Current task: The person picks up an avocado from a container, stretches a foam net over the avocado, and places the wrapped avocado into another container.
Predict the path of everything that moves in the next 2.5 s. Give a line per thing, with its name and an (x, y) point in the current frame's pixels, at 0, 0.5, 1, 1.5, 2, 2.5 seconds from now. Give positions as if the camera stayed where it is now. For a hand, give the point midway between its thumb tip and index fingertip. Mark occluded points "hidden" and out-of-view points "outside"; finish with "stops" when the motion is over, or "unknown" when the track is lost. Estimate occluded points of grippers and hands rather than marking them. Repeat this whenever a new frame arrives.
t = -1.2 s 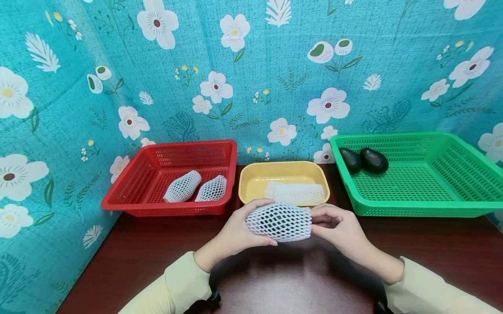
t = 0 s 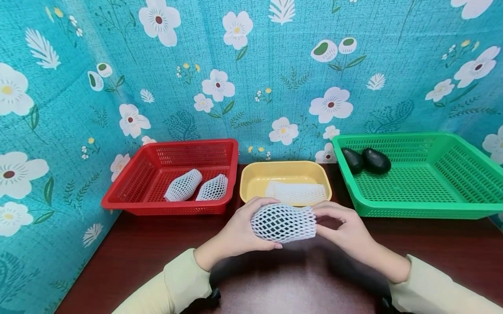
avocado wrapped in white foam net: (282, 223) (282, 222) (273, 217) (243, 197) (209, 177) (185, 171)
left hand: (284, 223) (283, 221) (275, 217) (245, 196) (211, 174) (187, 170)
right hand: (313, 222) (323, 216) (348, 193) (368, 175) (378, 163) (381, 161)

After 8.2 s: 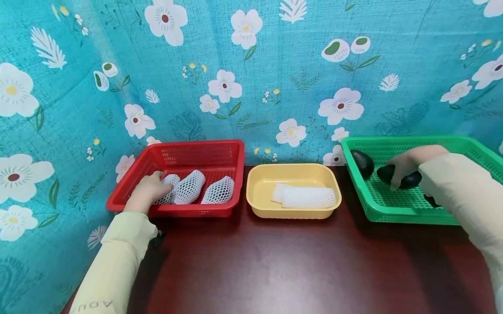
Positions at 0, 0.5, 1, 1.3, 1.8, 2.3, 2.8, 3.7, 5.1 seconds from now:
dark green avocado: hidden hidden (401, 172) (397, 178) (387, 185) (367, 207) (344, 238) (319, 251) (314, 247)
left hand: (170, 182) (174, 175) (185, 168) (197, 164) (225, 164) (252, 168) (283, 180) (299, 191) (303, 193)

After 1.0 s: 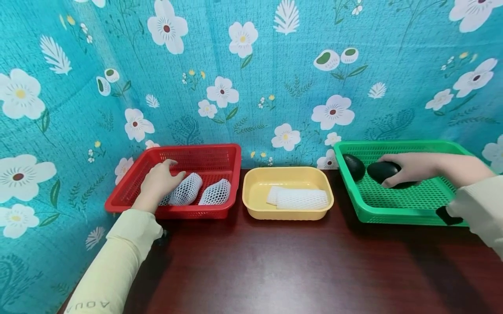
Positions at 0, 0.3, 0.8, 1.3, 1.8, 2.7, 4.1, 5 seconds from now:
dark green avocado: (388, 174) (384, 179) (374, 185) (355, 205) (334, 235) (311, 248) (307, 245) (309, 244)
white foam net sleeve: (302, 200) (302, 200) (302, 200) (302, 200) (302, 200) (303, 200) (305, 196) (299, 188)
left hand: (183, 170) (195, 166) (222, 166) (248, 170) (278, 182) (293, 192) (297, 195) (289, 190)
right hand: (386, 174) (382, 180) (368, 187) (347, 205) (327, 233) (307, 250) (302, 244) (309, 229)

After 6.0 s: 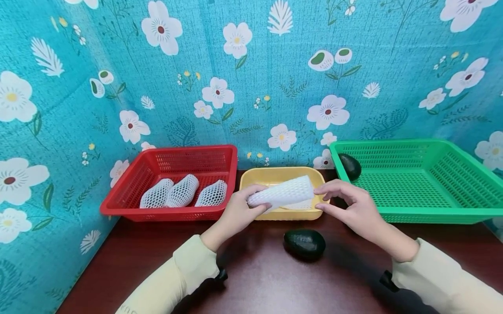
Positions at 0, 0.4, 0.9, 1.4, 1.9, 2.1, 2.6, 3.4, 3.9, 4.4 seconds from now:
white foam net sleeve: (282, 194) (280, 200) (283, 201) (283, 203) (279, 215) (279, 215) (280, 219) (276, 226) stops
left hand: (274, 198) (274, 206) (277, 207) (287, 203) (273, 208) (271, 210) (284, 215) (275, 214) (285, 225) (281, 226)
right hand: (322, 202) (314, 203) (308, 203) (300, 215) (305, 218) (308, 218) (303, 220) (301, 230) (292, 231) (299, 237)

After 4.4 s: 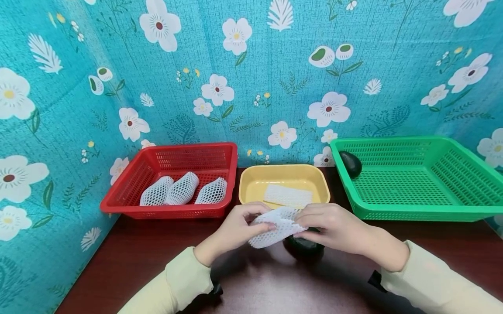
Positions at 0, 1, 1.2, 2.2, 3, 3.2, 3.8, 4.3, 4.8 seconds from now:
white foam net sleeve: (275, 227) (275, 229) (275, 232) (250, 226) (247, 226) (247, 226) (249, 227) (249, 225) (253, 226)
left hand: (281, 224) (286, 229) (287, 237) (256, 233) (254, 232) stops
right hand: (299, 235) (297, 235) (296, 236) (303, 230) (305, 241) (306, 241) (305, 243) (305, 243) (306, 238)

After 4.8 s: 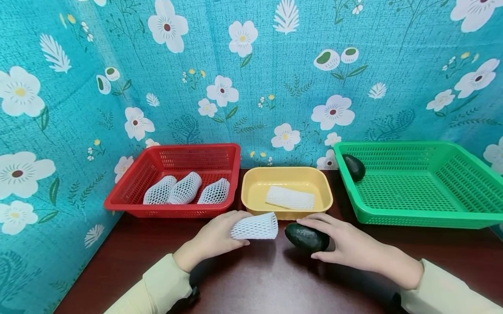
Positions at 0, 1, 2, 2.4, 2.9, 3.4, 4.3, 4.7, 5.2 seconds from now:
dark green avocado: (307, 237) (305, 231) (298, 228) (295, 229) (291, 227) (286, 226) stops
white foam net sleeve: (255, 227) (264, 230) (269, 226) (273, 228) (272, 226) (275, 227) (279, 226) stops
left hand: (254, 232) (265, 234) (273, 228) (279, 229) (278, 227) (281, 229) (280, 225) (281, 224) (283, 221)
right hand: (308, 240) (305, 235) (299, 231) (300, 232) (300, 230) (300, 229) (307, 226) stops

